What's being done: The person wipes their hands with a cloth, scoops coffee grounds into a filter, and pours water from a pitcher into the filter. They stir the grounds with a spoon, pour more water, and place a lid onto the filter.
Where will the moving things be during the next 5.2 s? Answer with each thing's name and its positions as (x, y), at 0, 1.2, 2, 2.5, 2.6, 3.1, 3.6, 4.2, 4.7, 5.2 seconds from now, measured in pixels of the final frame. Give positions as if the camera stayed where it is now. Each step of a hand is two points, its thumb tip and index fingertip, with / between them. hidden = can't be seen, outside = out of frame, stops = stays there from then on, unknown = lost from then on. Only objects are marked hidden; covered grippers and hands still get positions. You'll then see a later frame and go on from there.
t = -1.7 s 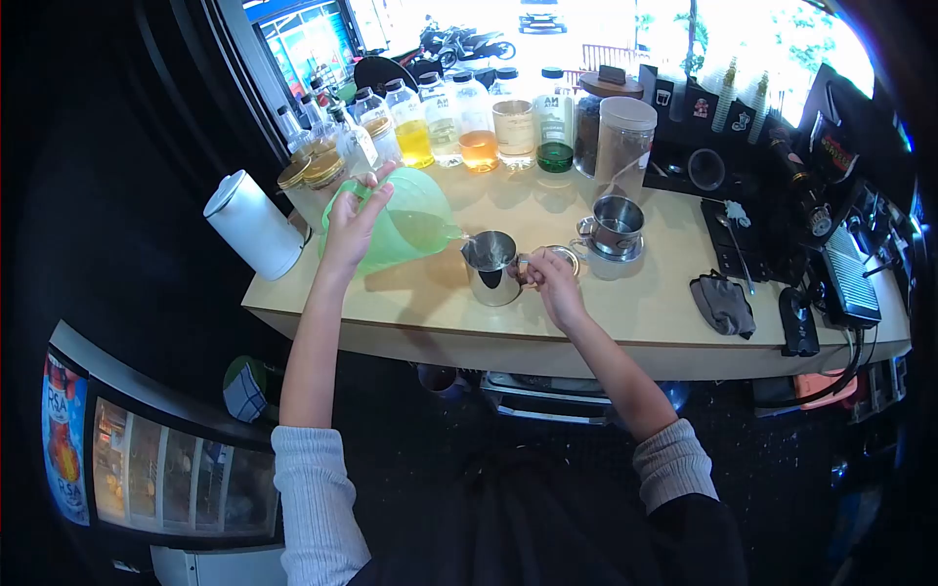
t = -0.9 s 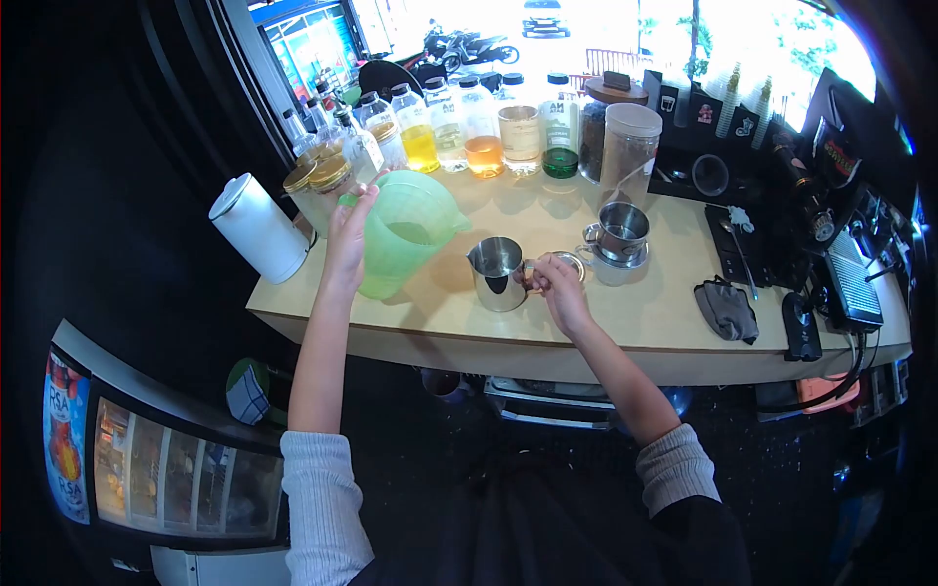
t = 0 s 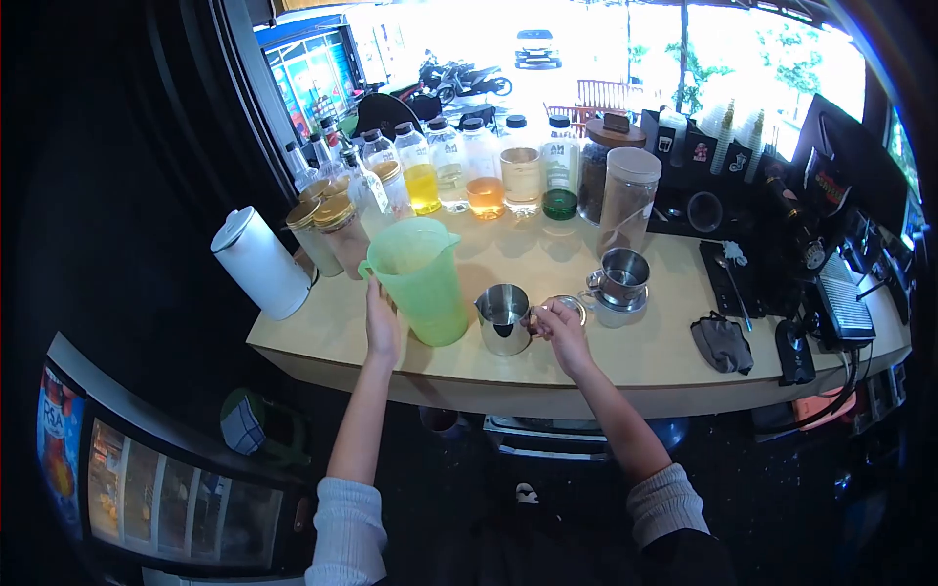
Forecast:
stainless steel pitcher: (504, 318) (683, 351) (679, 257) stops
grey cloth: (721, 343) (721, 343) (721, 343) (738, 335) (750, 337) (756, 361) (735, 371) (724, 326) (712, 313) (712, 313)
steel drip coffee filter on a glass: (623, 278) (623, 278) (623, 278) (623, 278) (623, 278) (623, 278) (623, 278) (623, 278) (628, 273) (623, 244)
small round steel filter lid: (569, 308) (569, 308) (569, 308) (569, 308) (569, 308) (569, 308) (569, 308) (569, 308) (552, 297) (537, 275)
left hand: (366, 276)/(384, 259) (593, 401)/(599, 379) (688, 317)/(685, 303) (715, 296)/(724, 277) (722, 298)/(731, 279) (701, 296)/(720, 285) (676, 308)/(721, 322) (609, 330)/(587, 305) (564, 322)/(533, 273) (549, 256)/(534, 227)
right hand: (539, 306)/(542, 319) (719, 346)/(724, 366) (700, 258)/(700, 265) (740, 337)/(736, 329) (755, 333)/(748, 327) (757, 378)/(758, 356) (721, 389)/(718, 366) (698, 343)/(710, 298) (609, 325)/(615, 288) (646, 264)/(650, 233)

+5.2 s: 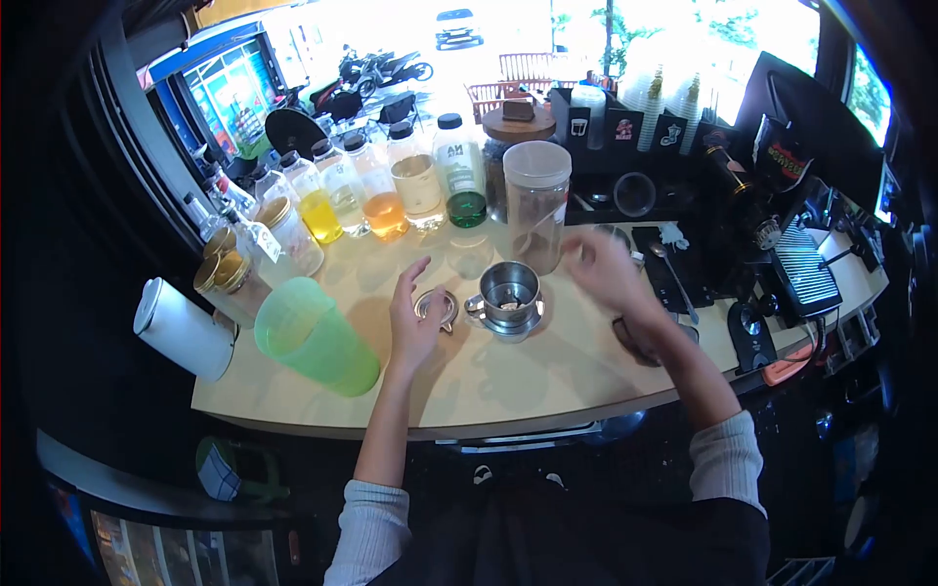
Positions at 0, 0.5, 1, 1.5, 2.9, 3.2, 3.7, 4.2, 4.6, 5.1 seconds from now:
clear plastic coffee canister: (536, 208) (525, 211) (459, 201) (403, 244) (425, 280) (425, 279) (412, 271) (403, 266) (380, 251) (375, 232)
translucent plastic canister lid: (536, 163) (517, 165) (454, 168) (512, 217) (523, 251) stops
white plastic spoon: hidden hidden hidden (416, 257) hidden hidden (417, 274) (420, 261) (426, 231) (451, 208)
left hand: (445, 290)/(425, 259) (510, 225)/(474, 181) (489, 219)/(436, 162) (438, 263)/(373, 221) (470, 303)/(387, 255) (467, 303)/(388, 255) (446, 288)/(367, 249) (434, 291)/(361, 253) (418, 271)/(341, 247) (406, 238)/(344, 229)
right hand: (562, 280)/(564, 241) (504, 199)/(524, 145) (450, 202)/(457, 131) (507, 239)/(520, 194) (432, 300)/(418, 277) (429, 300)/(415, 285) (453, 261)/(437, 259) (470, 250)/(456, 255) (480, 223)/(461, 222) (507, 204)/(489, 201)

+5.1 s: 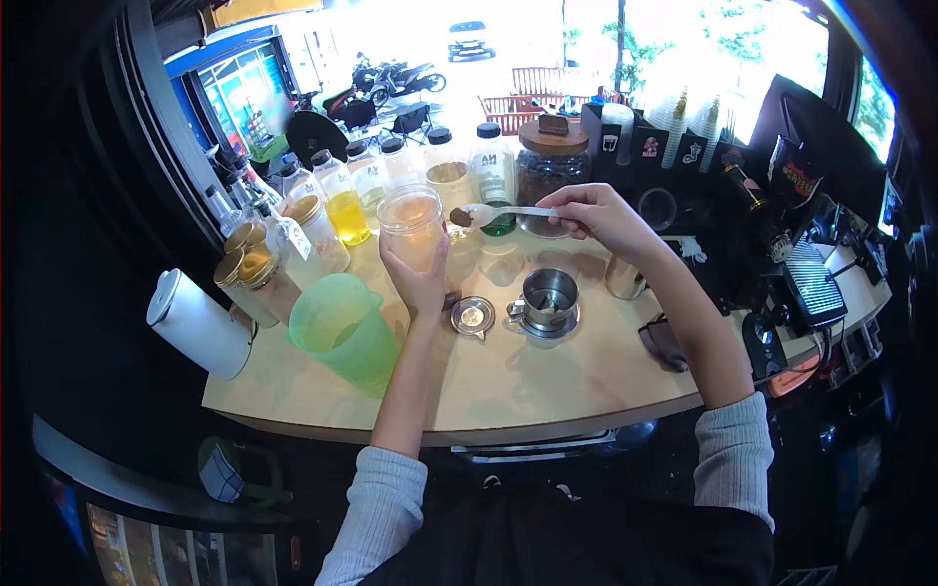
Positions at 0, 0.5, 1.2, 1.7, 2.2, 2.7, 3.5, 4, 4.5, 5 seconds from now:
white plastic spoon: (501, 212) (573, 255) (592, 277) (591, 275) (591, 273) (589, 289) (588, 289) (594, 277) (584, 275) (496, 194)
left hand: (449, 241)/(383, 229) (489, 288)/(458, 251) (556, 337)/(527, 273) (558, 338)/(528, 272) stops
right hand: (556, 212)/(538, 209) (621, 258)/(606, 256) (630, 279)/(623, 273) (629, 277)/(622, 269) (631, 277)/(625, 269) (631, 290)/(625, 285) (632, 290)/(624, 284) (641, 283)/(631, 274) (634, 282)/(624, 275) (546, 191)/(540, 180)

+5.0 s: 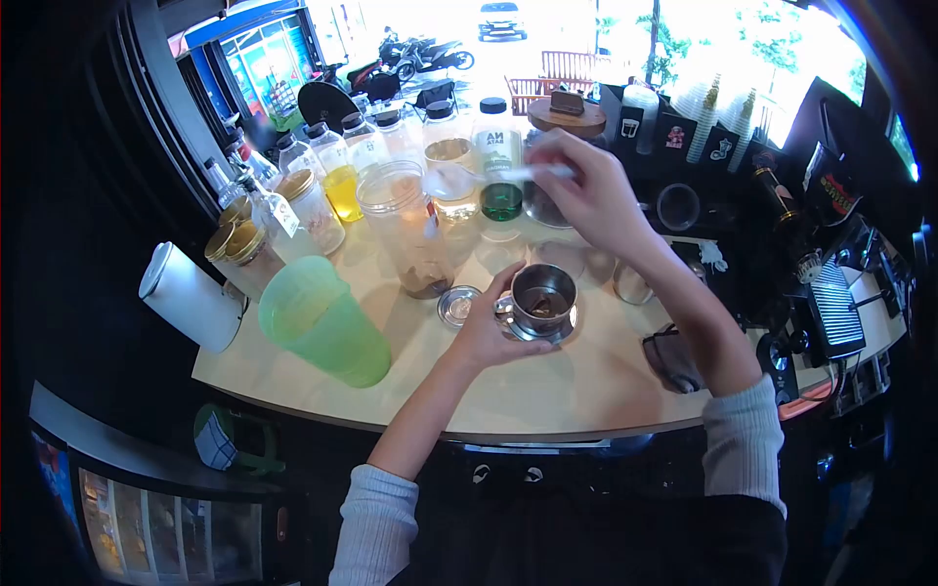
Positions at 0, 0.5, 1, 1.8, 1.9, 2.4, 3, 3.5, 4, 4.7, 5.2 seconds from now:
stainless steel pitcher: (632, 283) (632, 283) (632, 283) (668, 276) (668, 274) (659, 268) (660, 272) (660, 266) (663, 268) (661, 259) (656, 267)
steel drip coffee filter on a glass: (541, 300) (543, 300) (548, 303) (574, 304) (575, 303) (577, 304) (577, 306) hidden hidden (579, 307) (579, 308)
white plastic spoon: (491, 176) (417, 254) stops
left hand: (550, 350)/(524, 263) (551, 351)/(527, 262) (560, 358)/(538, 270) (577, 355)/(561, 278) stops
right hand: (540, 174)/(535, 161) (393, 183)/(395, 169) (670, 245)/(674, 234) (688, 242)/(688, 260) (685, 235)/(688, 252) (659, 232)/(669, 241) (658, 234)/(674, 244) (659, 229)/(675, 237) (659, 228)/(673, 236) (650, 224)/(666, 232) (646, 228)/(662, 237)

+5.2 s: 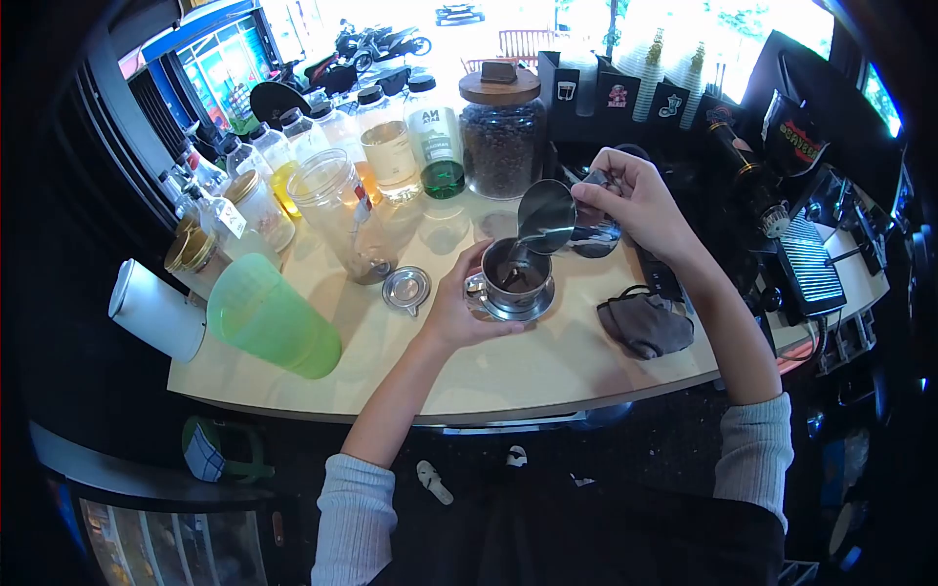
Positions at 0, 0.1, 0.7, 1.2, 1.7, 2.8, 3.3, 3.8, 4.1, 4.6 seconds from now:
stainless steel pitcher: (564, 218) (565, 219) (564, 216) (544, 211) (548, 219) (566, 218) (572, 214) (560, 218) (571, 226) (577, 218)
right hand: (573, 185)/(593, 193) (574, 187)/(594, 194) (577, 185)/(598, 194) (563, 186)/(586, 193) (573, 195)/(597, 200) (583, 193)/(606, 200) (590, 192)/(613, 198) (582, 194)/(603, 202) (591, 204)/(614, 209) (597, 197)/(620, 201)

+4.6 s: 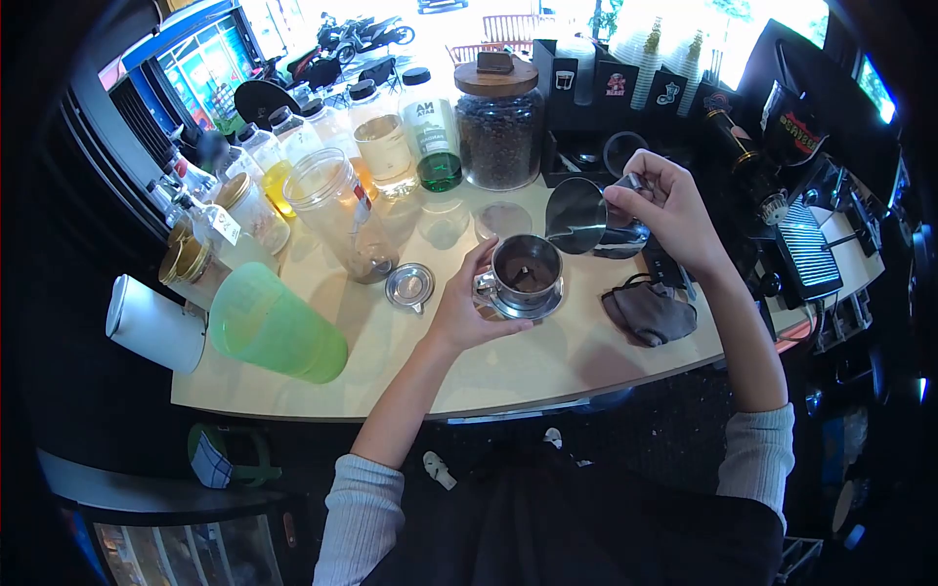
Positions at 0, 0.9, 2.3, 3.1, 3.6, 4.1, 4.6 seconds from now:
stainless steel pitcher: (592, 218) (591, 208) (587, 238) (579, 242) stops
long metal spoon: (684, 281) (684, 281) (684, 281) (695, 238) (695, 213) (564, 261) (536, 269)
right hand: (607, 194)/(629, 197) (604, 181)/(628, 188) (616, 213)/(624, 223) (649, 242)/(655, 238) (684, 233)/(687, 235) (599, 281)/(592, 270) (559, 281)/(563, 262)

